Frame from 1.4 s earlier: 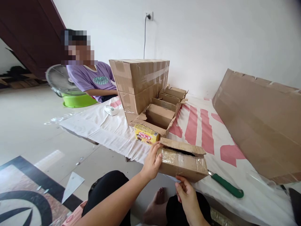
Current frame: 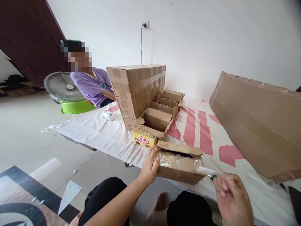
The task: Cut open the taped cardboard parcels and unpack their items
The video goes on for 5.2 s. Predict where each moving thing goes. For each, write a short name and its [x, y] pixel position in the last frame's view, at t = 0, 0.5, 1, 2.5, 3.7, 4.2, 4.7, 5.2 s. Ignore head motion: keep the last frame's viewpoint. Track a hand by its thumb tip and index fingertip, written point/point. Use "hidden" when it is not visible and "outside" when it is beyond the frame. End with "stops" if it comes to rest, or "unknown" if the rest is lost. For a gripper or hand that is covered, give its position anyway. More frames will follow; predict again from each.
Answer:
strip of clear tape: [206, 171] [251, 206] outside [232, 225] [240, 221] [243, 218] [243, 213] hidden
right hand: [228, 177]/[226, 183] [257, 206]/[256, 212] outside outside [241, 222]/[242, 220] [248, 215]/[247, 215] [246, 211]/[249, 214] [230, 199]/[230, 196]

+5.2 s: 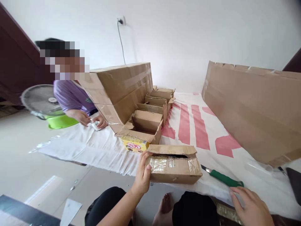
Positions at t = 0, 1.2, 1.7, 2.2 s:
small taped cardboard box: [173, 165] [168, 165] [170, 167] [169, 171]
left hand: [149, 164]/[152, 155] [149, 164]/[153, 154] [142, 174]/[151, 153] [150, 176]/[151, 153]
right hand: [230, 193]/[230, 190] [175, 159]/[170, 154] [176, 186]/[173, 192] [177, 165]/[173, 165]

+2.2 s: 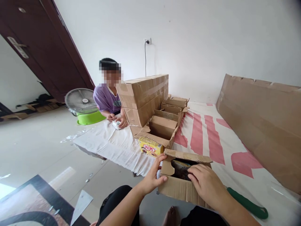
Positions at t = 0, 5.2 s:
small taped cardboard box: [183, 176] [171, 154]
left hand: [166, 178]/[166, 157] [156, 164]/[151, 154]

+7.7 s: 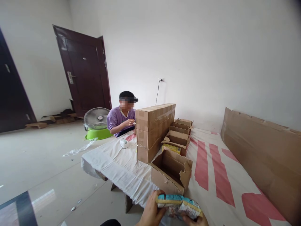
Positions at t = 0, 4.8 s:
colorful snack bag: [179, 207] [161, 170]
left hand: [165, 206]/[165, 196] [116, 146]/[112, 148]

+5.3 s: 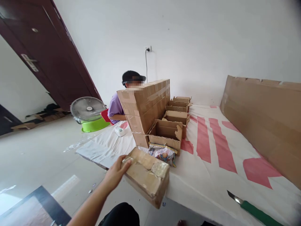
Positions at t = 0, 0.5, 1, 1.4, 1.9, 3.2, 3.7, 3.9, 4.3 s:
cardboard parcel with yellowish tape: [147, 175] [185, 179] [182, 176] [180, 174] [177, 175] [179, 175] stops
green utility knife: [256, 212] [256, 212] [248, 208] [238, 186] [168, 157] [168, 155] [168, 157] stops
left hand: [130, 159]/[128, 157] [159, 165]/[161, 163] [158, 160]/[160, 157] [158, 162]/[161, 160] [157, 164]/[163, 157] [156, 166]/[162, 158] [159, 168]/[161, 164] [158, 169]/[161, 165] [161, 167]/[162, 167]

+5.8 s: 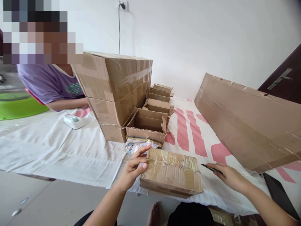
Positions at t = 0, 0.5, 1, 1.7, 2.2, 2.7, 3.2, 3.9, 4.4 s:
green utility knife: [213, 169] [219, 182] [219, 182] [219, 182] [219, 182] [219, 182] [219, 182] [219, 182] hidden
left hand: [146, 164]/[148, 167] [146, 164]/[150, 167] [146, 165]/[149, 167] [145, 164]/[150, 162] [146, 163]/[152, 159] [147, 164]/[153, 163] [147, 164]/[154, 161] [147, 165]/[153, 152] [146, 165]/[151, 149]
right hand: [215, 171]/[206, 166] [186, 153]/[181, 153] [160, 159]/[159, 165] [239, 187]/[242, 195] [238, 208]/[249, 221] [215, 175]/[212, 169] [187, 162]/[182, 158] [183, 148]/[184, 151] [180, 171]/[176, 164]

